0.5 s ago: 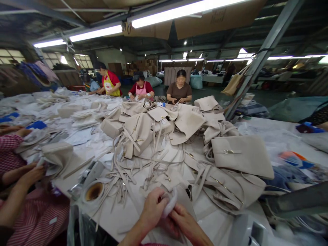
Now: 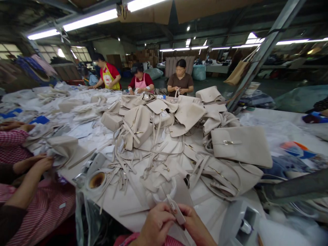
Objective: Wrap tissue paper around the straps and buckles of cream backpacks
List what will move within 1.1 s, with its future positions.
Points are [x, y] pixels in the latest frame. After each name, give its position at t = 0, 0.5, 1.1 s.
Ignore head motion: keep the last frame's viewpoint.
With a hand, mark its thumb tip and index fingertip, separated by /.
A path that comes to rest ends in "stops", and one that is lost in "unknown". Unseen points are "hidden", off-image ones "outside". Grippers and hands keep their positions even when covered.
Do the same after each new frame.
left hand: [174, 222]/[178, 229] [158, 202]/[158, 203] [170, 196]/[167, 198]
right hand: [170, 216]/[169, 218] [170, 214]/[166, 207] [173, 224]/[168, 217]

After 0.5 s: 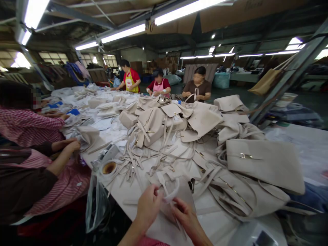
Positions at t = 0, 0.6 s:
left hand: [161, 193]/[160, 194] [172, 190]/[169, 192]
right hand: [170, 207]/[167, 202] [172, 218]/[168, 213]

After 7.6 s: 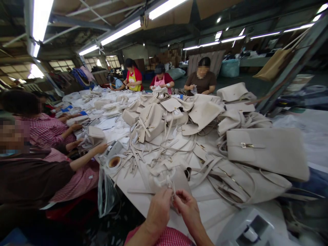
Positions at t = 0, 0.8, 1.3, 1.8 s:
left hand: [168, 199]/[173, 195] [169, 199]/[170, 205] [176, 213]/[176, 196] [173, 185]/[168, 189]
right hand: [172, 194]/[172, 196] [178, 220]/[174, 223] [176, 221]/[176, 228] unknown

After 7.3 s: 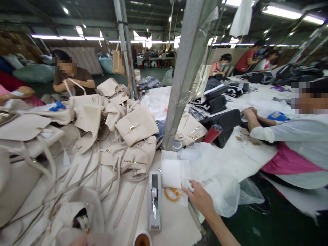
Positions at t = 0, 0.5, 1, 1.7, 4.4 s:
right hand: [186, 186]/[189, 183] [188, 194]/[186, 198] unknown

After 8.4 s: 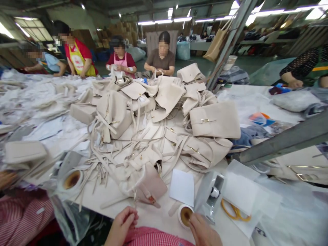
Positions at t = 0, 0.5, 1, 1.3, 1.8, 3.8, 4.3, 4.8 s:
cream backpack: [146, 183] [146, 183] [146, 183] [146, 183] [146, 183] [143, 191] [143, 190] [145, 188]
single tissue paper sheet: hidden hidden hidden [171, 198] [155, 219] [140, 229] [142, 228] [153, 209]
left hand: [137, 213]/[136, 217] [130, 211]/[131, 203] [133, 208]/[135, 205] [163, 224]/[159, 203] [145, 213]/[147, 216] [132, 224]/[131, 226] [136, 217]/[140, 213] [143, 199]/[143, 200]
right hand: [190, 223]/[187, 224] [180, 188]/[180, 182] [183, 184]/[182, 184] [172, 202]/[170, 202] [159, 205]/[157, 208] [135, 224]/[135, 211] [137, 221]/[137, 205] [159, 219]/[156, 208]

